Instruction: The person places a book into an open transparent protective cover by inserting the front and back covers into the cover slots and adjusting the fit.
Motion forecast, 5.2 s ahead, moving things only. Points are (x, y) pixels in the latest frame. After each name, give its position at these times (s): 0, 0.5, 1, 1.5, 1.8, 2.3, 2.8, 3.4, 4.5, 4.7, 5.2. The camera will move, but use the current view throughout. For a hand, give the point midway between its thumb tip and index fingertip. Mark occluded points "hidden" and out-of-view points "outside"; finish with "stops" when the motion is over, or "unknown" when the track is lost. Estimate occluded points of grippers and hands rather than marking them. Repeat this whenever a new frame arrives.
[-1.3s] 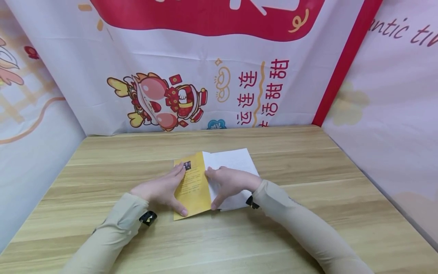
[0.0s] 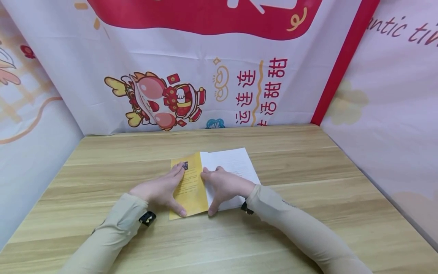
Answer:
right hand: (200, 192) (199, 192) (199, 193) (198, 193) (197, 194) (195, 196) (194, 189) (194, 188) (229, 163) (239, 161) (241, 162)

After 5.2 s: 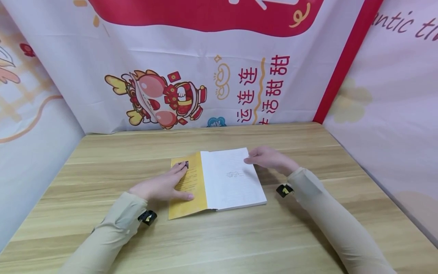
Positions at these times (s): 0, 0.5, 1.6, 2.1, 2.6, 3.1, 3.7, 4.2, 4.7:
right hand: (242, 161) (241, 156) (239, 151) (226, 155) (214, 173) (211, 182) (211, 186) (210, 188) (222, 173)

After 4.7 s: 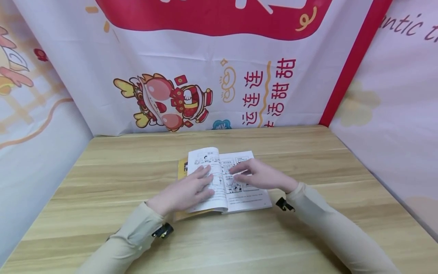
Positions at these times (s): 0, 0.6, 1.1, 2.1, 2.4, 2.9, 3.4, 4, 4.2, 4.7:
right hand: (228, 176) (247, 164) (246, 163) (247, 159) (246, 159) (248, 161) (237, 160) (215, 180) (212, 188) (212, 189)

